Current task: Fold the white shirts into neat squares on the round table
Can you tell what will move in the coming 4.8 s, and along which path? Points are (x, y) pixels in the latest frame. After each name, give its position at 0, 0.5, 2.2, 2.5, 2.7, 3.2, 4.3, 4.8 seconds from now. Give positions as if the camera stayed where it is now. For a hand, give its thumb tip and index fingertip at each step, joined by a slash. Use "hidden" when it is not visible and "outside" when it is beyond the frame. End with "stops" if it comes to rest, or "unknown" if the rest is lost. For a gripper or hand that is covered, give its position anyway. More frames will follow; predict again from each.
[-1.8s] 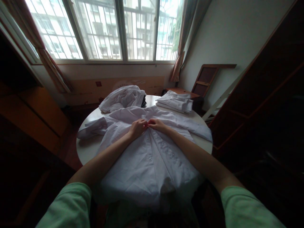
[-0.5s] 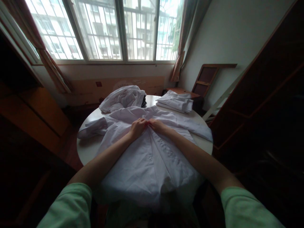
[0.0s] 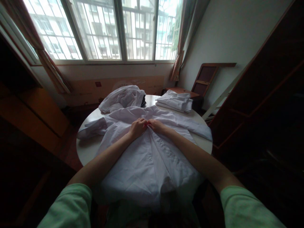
white button-up shirt: (149, 146) (149, 146) (147, 131) stops
left hand: (146, 126)/(147, 126) (145, 128)/(144, 125) (142, 118)/(140, 119) (143, 121)/(139, 120) (143, 120)/(139, 119) (143, 123)/(145, 124) (145, 123)/(146, 124) (148, 123)/(148, 123)
right hand: (148, 125)/(147, 126) (153, 123)/(153, 122) (154, 115)/(154, 119) (149, 122)/(152, 128) (144, 127)/(148, 137) (141, 123)/(147, 126) (150, 119)/(149, 121) (147, 120)/(148, 123)

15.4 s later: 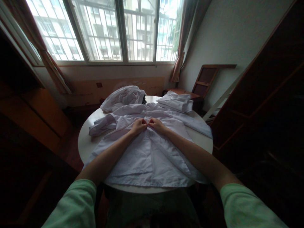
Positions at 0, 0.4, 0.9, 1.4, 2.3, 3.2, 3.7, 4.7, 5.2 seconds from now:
left hand: (146, 125)/(147, 126) (149, 124)/(147, 126) (148, 125)/(148, 126) (147, 125)/(147, 126) (147, 124)/(147, 125) (147, 135)/(147, 132) (147, 135)/(147, 134) (147, 130)/(147, 130) (146, 129)/(145, 130)
right hand: (148, 124)/(148, 124) (149, 123)/(150, 124) (148, 124)/(149, 125) (148, 122)/(149, 123) (148, 122)/(149, 122) (152, 136)/(160, 138) (150, 135)/(151, 135) (147, 128)/(150, 130) (148, 130)/(150, 131)

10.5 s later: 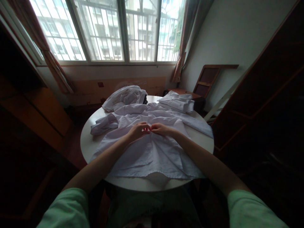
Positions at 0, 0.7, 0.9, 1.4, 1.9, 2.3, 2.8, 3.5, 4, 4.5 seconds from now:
left hand: (150, 132)/(150, 132) (150, 133)/(149, 133) (150, 133)/(149, 133) (150, 133)/(148, 133) (150, 132)/(148, 132) (151, 131)/(150, 133) (150, 130)/(150, 132) (149, 130)/(150, 132) (149, 133)/(146, 136) (141, 163)/(142, 162)

